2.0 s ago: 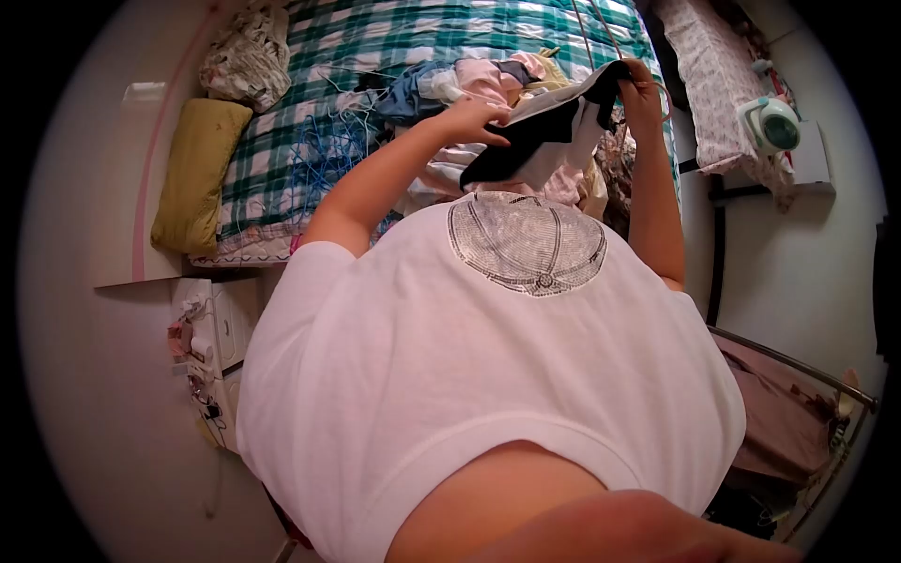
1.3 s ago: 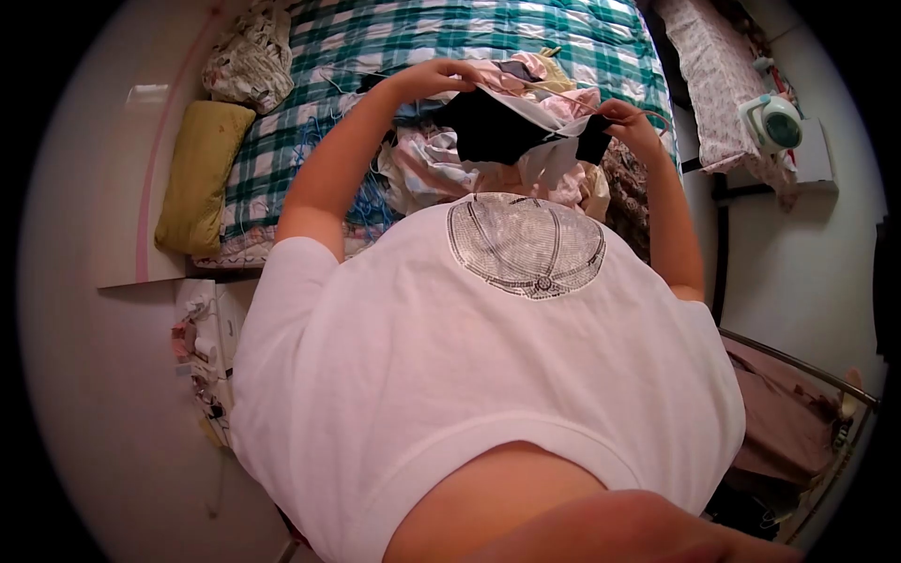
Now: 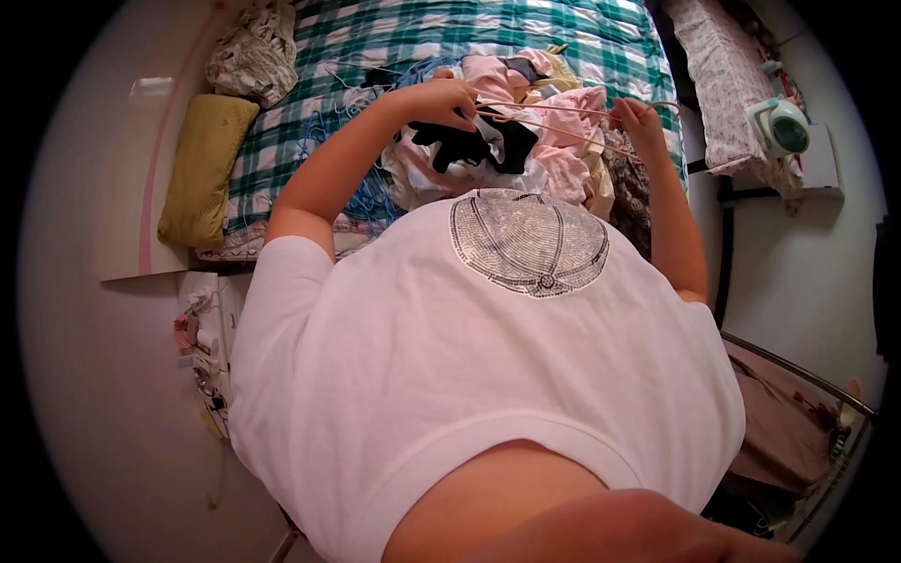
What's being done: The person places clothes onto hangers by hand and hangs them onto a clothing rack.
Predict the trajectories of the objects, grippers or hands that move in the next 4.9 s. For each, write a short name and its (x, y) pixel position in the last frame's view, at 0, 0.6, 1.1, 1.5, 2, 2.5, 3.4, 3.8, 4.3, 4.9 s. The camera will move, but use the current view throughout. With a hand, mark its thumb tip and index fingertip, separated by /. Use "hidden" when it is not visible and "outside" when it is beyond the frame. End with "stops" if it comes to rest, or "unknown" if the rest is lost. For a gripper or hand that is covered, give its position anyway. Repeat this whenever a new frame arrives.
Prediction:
black and white top: (479, 146) (488, 138) (491, 136) (488, 126) (475, 119) (467, 127) (510, 140) (500, 125) (500, 140) (497, 128)
pink wire hanger: (584, 124) (549, 95) (538, 87) (519, 73) (509, 66) (441, 77) (526, 104) (503, 78) (516, 95) (483, 72)
left hand: (470, 130)/(461, 124) (500, 99)/(509, 83) (509, 91)/(509, 82) (480, 76)/(478, 66) (458, 66)/(454, 59) (398, 82)/(393, 75) (490, 113)/(485, 108) (470, 90)/(468, 83) (480, 100)/(481, 92) (449, 81)/(451, 74)
right hand: (615, 101)/(608, 115) (547, 89)/(537, 102) (533, 86)/(550, 80) (524, 132)/(516, 114) (516, 119)/(520, 111) (561, 120)/(560, 111) (557, 95)/(549, 84) (560, 119)/(561, 93) (530, 122)/(533, 110) (596, 114)/(593, 103)

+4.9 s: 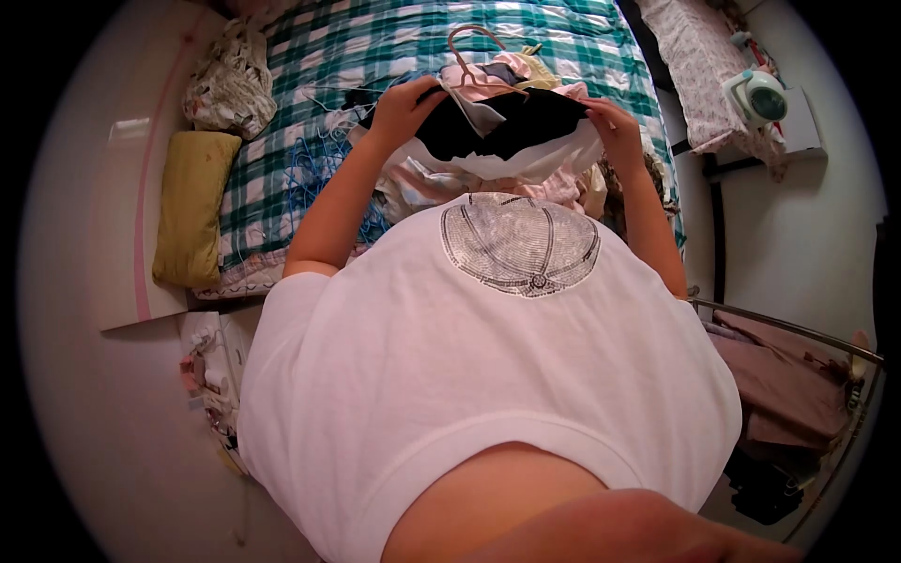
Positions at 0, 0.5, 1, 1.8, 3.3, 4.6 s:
black and white top: (496, 137) (502, 139) (502, 139) (512, 165) (619, 451) (695, 518)
pink wire hanger: (476, 82) (488, 84) (505, 78) (533, 123) (661, 504) (721, 546)
left hand: (443, 94)/(443, 87) (456, 96)/(456, 88) (454, 94)/(454, 84) (465, 118)/(461, 122) (672, 482)/(676, 478) (716, 540)/(716, 540)
right hand: (589, 112)/(585, 102) (574, 120)/(573, 102) (570, 110)/(572, 102) (601, 159)/(608, 152) (638, 538)/(639, 540) (714, 527)/(711, 535)

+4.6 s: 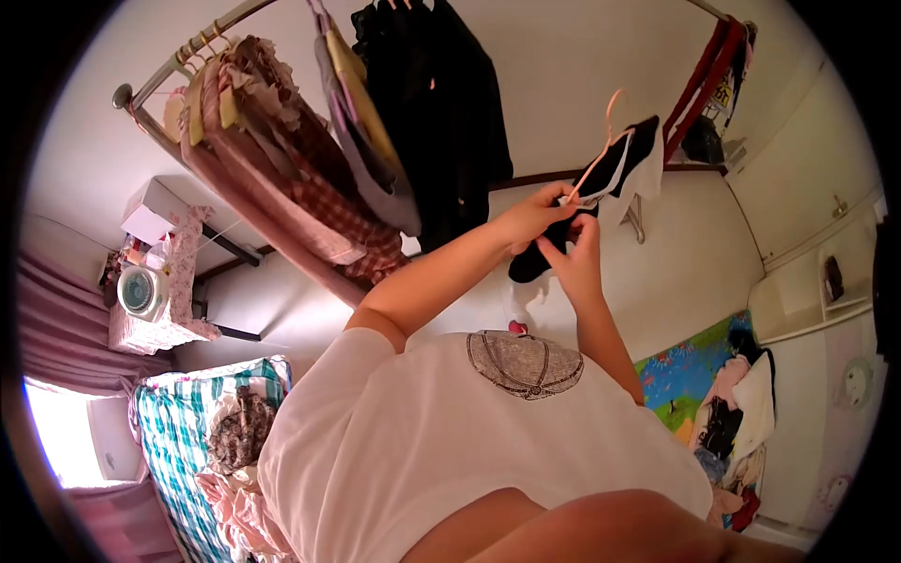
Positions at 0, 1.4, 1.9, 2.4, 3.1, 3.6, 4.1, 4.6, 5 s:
black and white top: (588, 200) (476, 60) (476, 74) (462, 87) (462, 87) (462, 87) hidden hidden hidden
pink wire hanger: (605, 152) outside outside outside outside hidden hidden hidden hidden
left hand: (576, 208)/(578, 204) (479, 61)/(480, 36) (474, 65)/(475, 37) (492, 99)/(484, 70) (432, 281)/(416, 250) (351, 516)/(316, 524) unknown
right hand: (540, 238)/(570, 222) (485, 26)/(469, 18) (478, 31)/(471, 14) (494, 82)/(482, 60) (427, 266)/(416, 220) (348, 513)/(305, 507) (317, 538)/(282, 540) (264, 541)/(240, 545) (249, 545)/(226, 541)

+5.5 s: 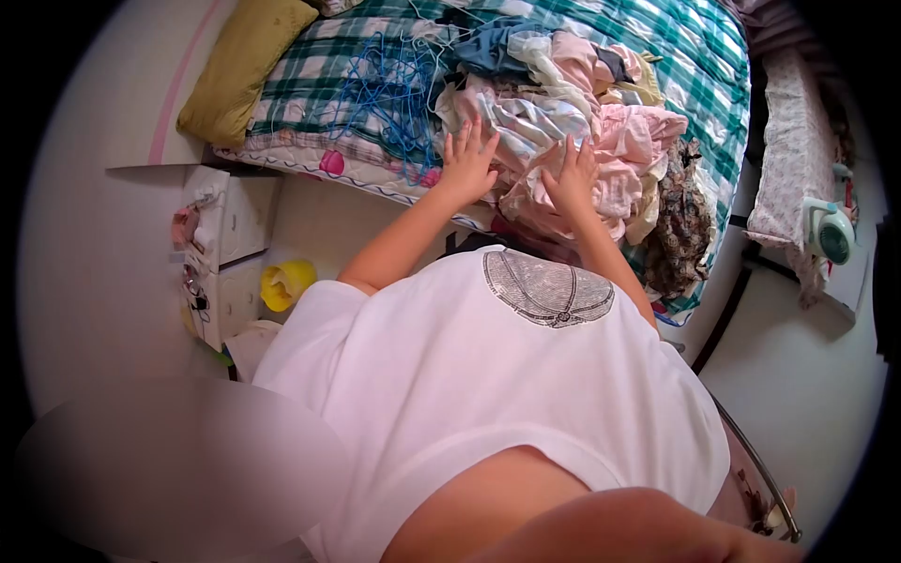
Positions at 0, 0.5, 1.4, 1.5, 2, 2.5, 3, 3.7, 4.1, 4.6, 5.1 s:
blue wire hanger: hidden hidden hidden hidden hidden (386, 117) (399, 121) (402, 109) (420, 100) (594, 142) (671, 198)
pink blouse with lace trim: (563, 194) (563, 194) (566, 161) (569, 167) (562, 187) (566, 188) (566, 182) (564, 180) (567, 180) (574, 191) (597, 197)
right hand: (545, 171)/(572, 135) (573, 184)/(598, 155) (572, 127)/(576, 122) (559, 135)/(563, 130) (568, 174)/(575, 167) (567, 181)/(575, 175) (561, 174)/(564, 172) (559, 175)/(563, 176) (561, 176)/(565, 176) (617, 175)/(649, 156) (689, 184)/(678, 180)

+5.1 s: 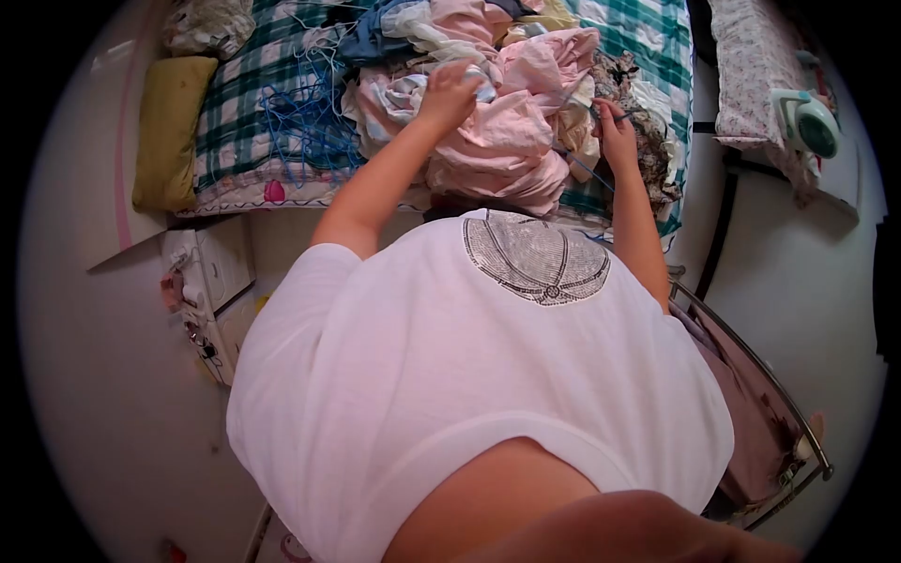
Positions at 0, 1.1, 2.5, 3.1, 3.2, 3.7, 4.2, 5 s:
blue wire hanger: (586, 127) (612, 99) (623, 133) (629, 140) (634, 147) (624, 132) (571, 107) (608, 80)
pink blouse with lace trim: (500, 152) (505, 136) (511, 117) (515, 118) (513, 122) (505, 120) (484, 127) (490, 114)
left hand: (474, 98)/(479, 83) (449, 73)/(456, 76) (451, 71)/(464, 67) (433, 69)/(445, 65) (420, 71)/(429, 66) (426, 81)/(437, 75) (425, 89)/(438, 81) (393, 84)/(411, 63)
right hand: (602, 106)/(591, 104) (586, 104)/(594, 98) (591, 123)/(601, 126) (601, 124)/(597, 114) (610, 121)/(602, 121) (614, 107)/(607, 114) (545, 118)/(566, 119) (597, 102)/(614, 102)

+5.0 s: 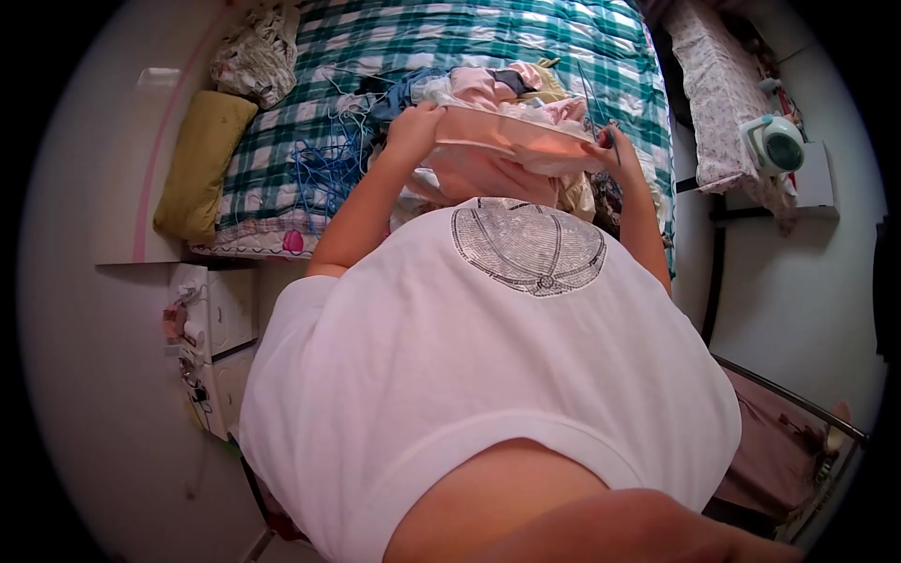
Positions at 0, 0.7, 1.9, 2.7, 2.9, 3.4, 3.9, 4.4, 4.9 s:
blue wire hanger: (594, 124) (546, 150) (559, 142) (515, 79) (505, 89) (491, 116) (506, 81) (546, 58) (561, 83)
pink blouse with lace trim: (504, 155) (508, 157) (513, 156) (476, 146) (474, 148) (473, 158) (513, 150) (533, 140) (524, 153)
left hand: (429, 125)/(444, 110) (461, 117)/(474, 105) (491, 116)/(505, 107) (438, 76)/(446, 64) (430, 87)/(435, 76) (430, 120)/(434, 110) (445, 80)/(449, 70) (425, 69)/(432, 58) (449, 75)/(456, 63)
right hand: (587, 143)/(601, 142) (570, 144)/(570, 149) (569, 114)/(564, 121) (554, 148)/(557, 138) (551, 174)/(549, 161) (561, 144)/(566, 138) (595, 122)/(595, 111) (648, 112)/(650, 112) (618, 111)/(623, 108)

